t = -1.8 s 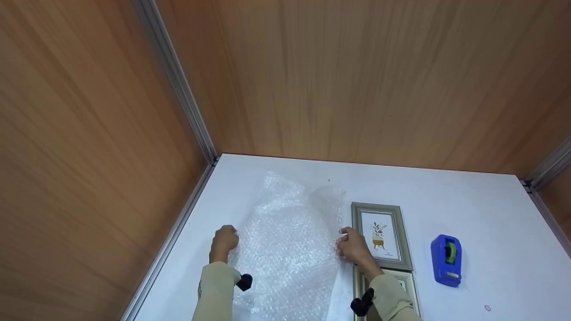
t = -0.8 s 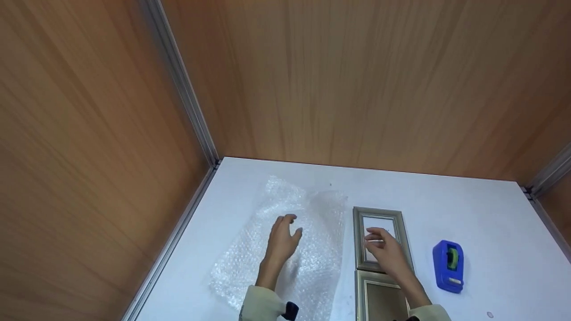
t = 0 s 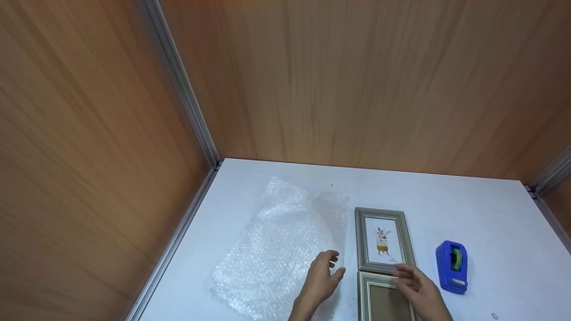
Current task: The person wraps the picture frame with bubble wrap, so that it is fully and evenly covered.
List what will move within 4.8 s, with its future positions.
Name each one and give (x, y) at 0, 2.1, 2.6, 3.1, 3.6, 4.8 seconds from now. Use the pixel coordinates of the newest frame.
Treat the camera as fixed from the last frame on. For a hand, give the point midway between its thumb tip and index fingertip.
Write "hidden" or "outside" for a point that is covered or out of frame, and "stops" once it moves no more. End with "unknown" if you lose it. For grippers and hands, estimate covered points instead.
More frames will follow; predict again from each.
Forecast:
cream picture frame with brown center: (390, 305) (392, 306) (393, 305) (391, 301) (383, 292) (348, 263)
left hand: (338, 262) (363, 303) (364, 301) (363, 290) (350, 275) (314, 247)

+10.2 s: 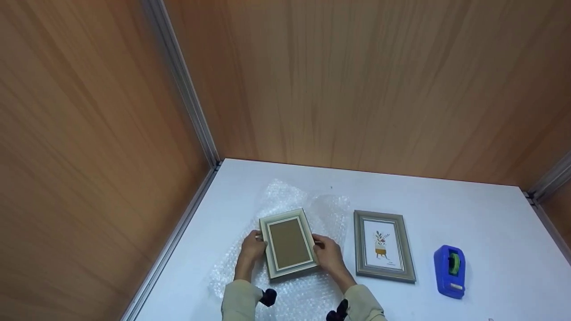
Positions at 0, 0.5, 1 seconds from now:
right hand: (309, 240) (313, 237) (340, 216)

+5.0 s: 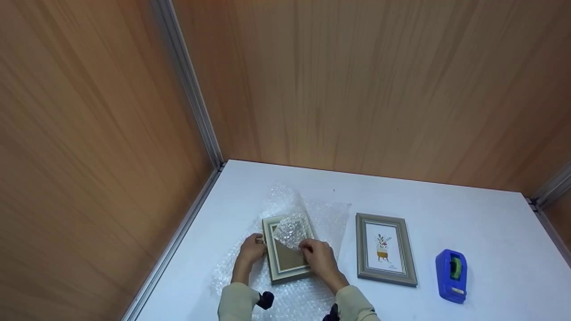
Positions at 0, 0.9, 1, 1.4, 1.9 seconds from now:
left hand: (258, 240) (216, 259) (216, 259) (222, 262) (239, 250)

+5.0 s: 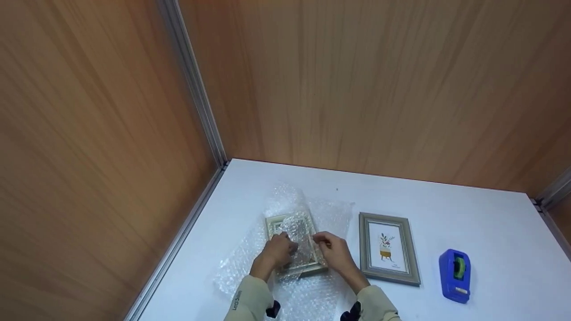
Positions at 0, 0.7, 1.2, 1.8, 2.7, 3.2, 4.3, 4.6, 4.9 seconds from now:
left hand: (290, 257) (292, 255) (291, 258) (290, 257) (290, 258) (291, 255) (284, 249) stops
right hand: (312, 240) (321, 263) (320, 286) (324, 302) (323, 298) (321, 289) (309, 248) stops

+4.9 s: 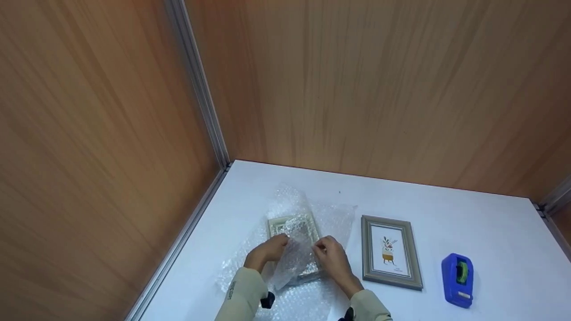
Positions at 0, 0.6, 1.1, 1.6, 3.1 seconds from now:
left hand: (289, 248) (286, 236) (285, 234) (283, 227) (269, 201)

